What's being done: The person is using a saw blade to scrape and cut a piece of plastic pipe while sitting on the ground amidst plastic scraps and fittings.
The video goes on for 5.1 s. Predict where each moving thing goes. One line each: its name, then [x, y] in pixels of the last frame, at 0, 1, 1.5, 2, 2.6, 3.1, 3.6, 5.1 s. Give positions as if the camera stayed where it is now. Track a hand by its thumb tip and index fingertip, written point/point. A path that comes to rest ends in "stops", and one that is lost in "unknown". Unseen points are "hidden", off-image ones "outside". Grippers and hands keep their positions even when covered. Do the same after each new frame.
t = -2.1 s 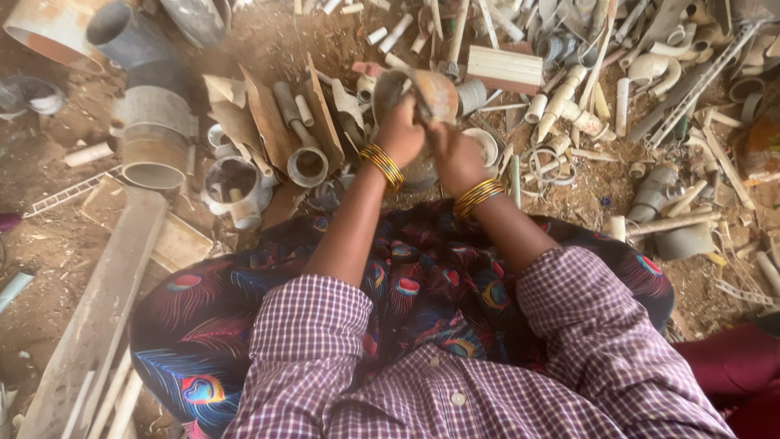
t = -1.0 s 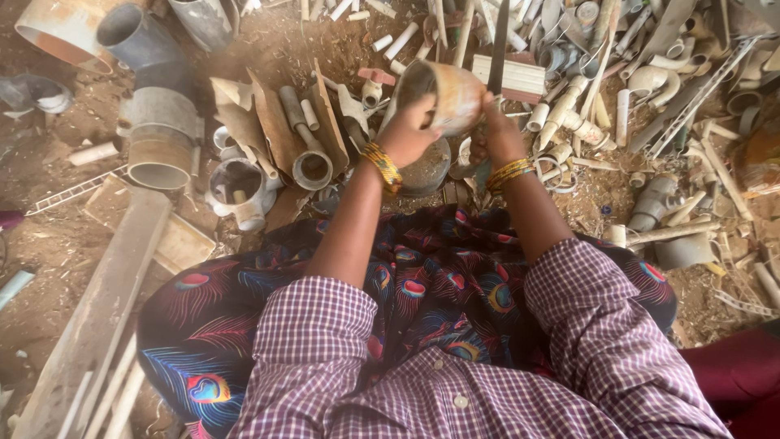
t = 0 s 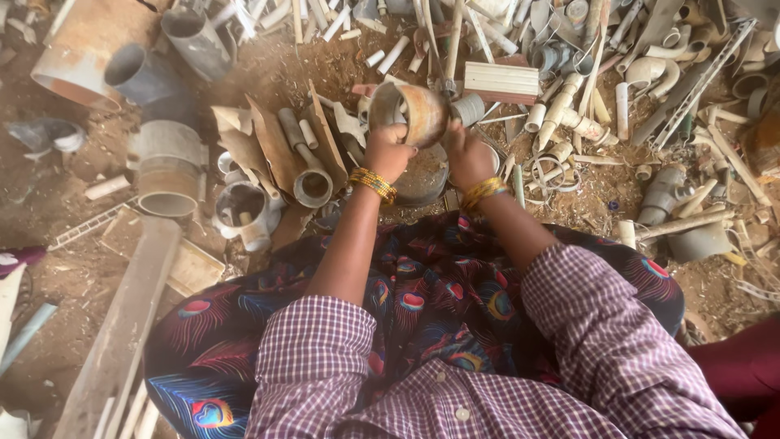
grey rust-stained pipe fitting: [409, 113] [420, 113] [404, 105] [399, 106] [396, 112] [392, 111] [398, 105] [393, 109]
saw blade with cloth-wrapped handle: [448, 107] [470, 86] [423, 118] [435, 96] [434, 103] [422, 109] [412, 122] [415, 125]
left hand: [413, 148]/[411, 146] [417, 140]/[417, 128] [412, 126]/[414, 116] [416, 131]/[412, 129] [414, 131]/[412, 124] [410, 130]/[407, 124] [405, 125]/[403, 117] [395, 119]/[393, 106]
right hand: [447, 127]/[443, 145] [440, 136]/[447, 142] [429, 139]/[437, 146] [442, 127]/[434, 150] [440, 133]/[433, 148] [429, 135]/[427, 155] [425, 139]/[429, 149] [425, 141]/[427, 158]

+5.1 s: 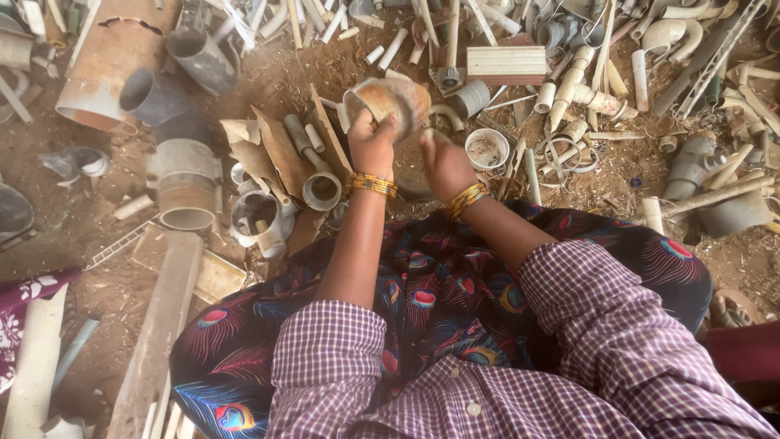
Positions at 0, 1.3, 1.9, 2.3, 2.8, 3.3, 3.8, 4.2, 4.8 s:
grey rust-stained pipe fitting: [389, 106] [392, 107] [393, 116] [393, 113] [391, 111] [390, 113] [396, 110] [397, 108] [419, 117]
saw blade with cloth-wrapped handle: [412, 119] [406, 130] [429, 120] [419, 132] [421, 132] [425, 132] [424, 137] [405, 146] [467, 87]
left hand: [392, 116]/[389, 102] [388, 118]/[384, 102] [385, 117]/[380, 103] [380, 115]/[380, 103] [376, 115]/[376, 105] [370, 112]/[368, 99] [367, 108]/[368, 100] [365, 110]/[368, 103] [388, 105]/[400, 106]
right hand: [424, 135]/[429, 151] [416, 142]/[426, 145] [422, 136]/[430, 151] [422, 134]/[428, 145] [417, 138]/[424, 142] [423, 138]/[430, 143] [420, 139]/[431, 142] [419, 150]/[427, 147] [445, 110]/[448, 135]

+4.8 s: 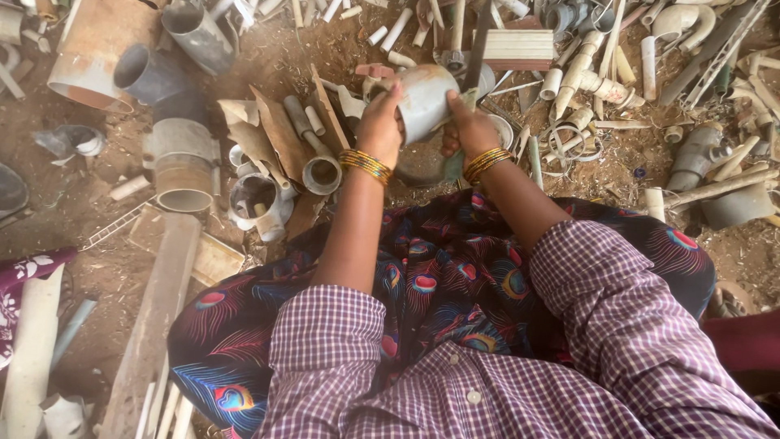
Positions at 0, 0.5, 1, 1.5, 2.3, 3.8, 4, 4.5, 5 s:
grey rust-stained pipe fitting: [423, 101] [408, 91] [405, 91] [406, 89] [421, 131] [433, 172] [432, 167] [420, 156] [415, 147]
saw blade with cloth-wrapped handle: [474, 71] [439, 85] [406, 99] [406, 95] [460, 87] [463, 107] [467, 79] [432, 108] [425, 122]
left hand: [391, 87]/[404, 89] [397, 93]/[398, 77] [409, 117]/[410, 81] [409, 117]/[410, 87] [412, 121]/[404, 118] [426, 103]/[414, 86] [424, 112]/[416, 144] [390, 109]/[395, 133] [386, 108]/[390, 133]
right hand: [450, 95]/[452, 120] [441, 100]/[444, 104] [427, 113]/[430, 141] [429, 113]/[429, 137] [468, 114]/[460, 129] [460, 152]/[463, 151] [468, 121]/[464, 127] [447, 142]/[458, 145] [443, 152]/[451, 147]

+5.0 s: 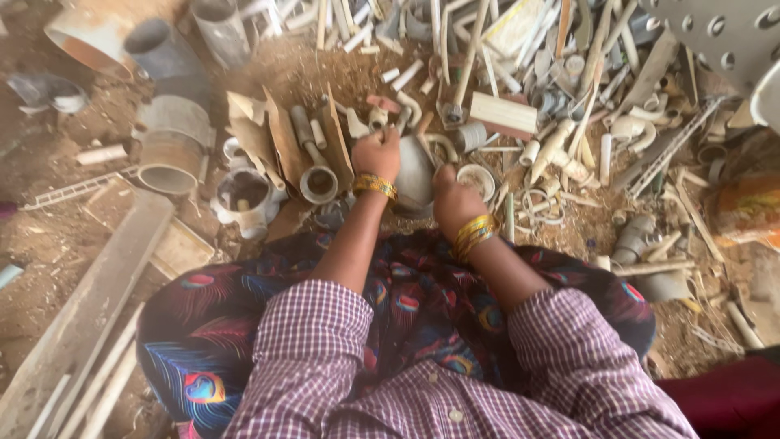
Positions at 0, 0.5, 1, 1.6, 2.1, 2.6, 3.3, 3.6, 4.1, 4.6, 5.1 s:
grey rust-stained pipe fitting: [412, 168] [412, 168] [406, 162] [413, 165] [415, 166] [413, 166] [427, 144] [421, 134] [421, 135] [417, 132] [424, 142]
saw blade with cloth-wrapped handle: [427, 146] [424, 133] [414, 137] [412, 142] [433, 133] [430, 132] [479, 117] [443, 135] [452, 126] [436, 134] [440, 144]
left hand: [393, 127]/[391, 151] [392, 127]/[391, 148] [387, 124]/[392, 147] [389, 127]/[392, 151] [389, 125]/[389, 153] [385, 125]/[387, 151] [411, 120]/[411, 139] [408, 123]/[410, 127] [397, 118]/[408, 126] [403, 127]/[405, 130] [411, 128]/[402, 110]
right hand: [438, 176]/[445, 174] [435, 176]/[444, 176] [433, 180]/[443, 180] [433, 182]/[440, 183] [441, 169]/[448, 169] [439, 171]/[450, 172] [468, 154]/[475, 150] [444, 167]/[452, 161] [449, 164]/[459, 158] [445, 166]/[452, 165] [443, 173]/[450, 167]

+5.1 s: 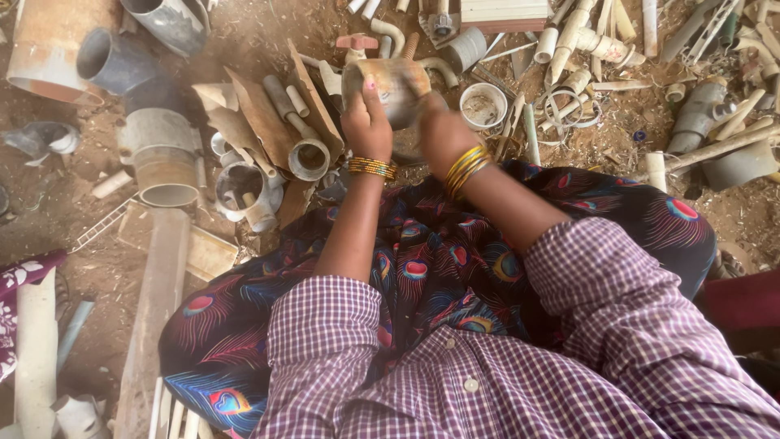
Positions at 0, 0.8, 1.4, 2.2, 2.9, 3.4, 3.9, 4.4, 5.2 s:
grey rust-stained pipe fitting: [389, 90] [388, 84] [388, 84] [376, 100] [380, 110] [379, 119] [382, 131] [414, 115] [393, 112]
saw blade with cloth-wrapped handle: [412, 85] [398, 84] [384, 73] [405, 75] [398, 78] [457, 76] [458, 74] [466, 74] [466, 72]
left hand: [368, 80]/[353, 60] [361, 81]/[362, 76] [352, 79]/[361, 74] [365, 82]/[358, 67] [364, 82]/[366, 80] [396, 135]/[397, 135] [387, 143]/[386, 126] [417, 125]/[421, 110] [450, 140]/[446, 144]
right hand: [424, 118]/[431, 109] [420, 117]/[425, 110] [425, 116]/[431, 109] [417, 116]/[418, 111] [419, 117]/[425, 118] [456, 93]/[447, 101] [459, 85]/[449, 91] [465, 83]/[456, 91] [464, 74]/[455, 85]

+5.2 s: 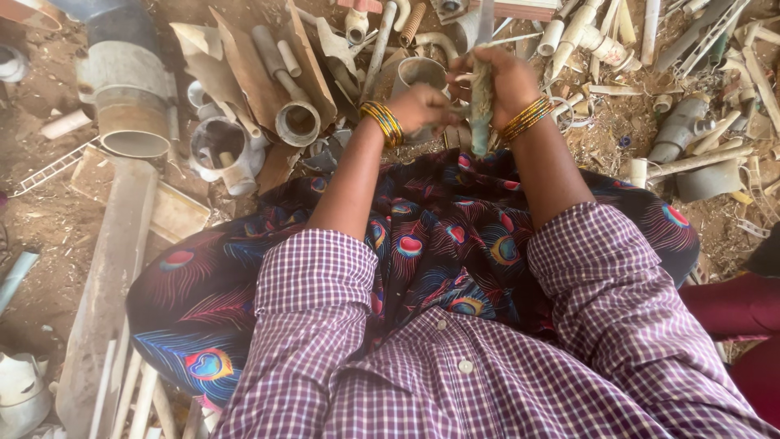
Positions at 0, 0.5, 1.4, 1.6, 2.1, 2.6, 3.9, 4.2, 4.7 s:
saw blade with cloth-wrapped handle: [484, 49] [474, 41] [506, 15] [496, 9] outside outside [482, 1] outside [500, 3]
left hand: [454, 120]/[449, 125] [456, 91]/[446, 101] [472, 73]/[447, 87] [464, 61]/[471, 75] [465, 53]/[465, 59] [475, 56]/[472, 66] [463, 66]/[461, 62] [463, 53]/[467, 61] [450, 55]/[451, 54]
right hand: [481, 51]/[470, 61] [463, 58]/[463, 70] [487, 61]/[485, 13] [483, 70]/[475, 6] [477, 58]/[474, 35] [488, 49]/[480, 45] [479, 29]/[454, 40] [497, 16]/[470, 28] [494, 21]/[474, 36]

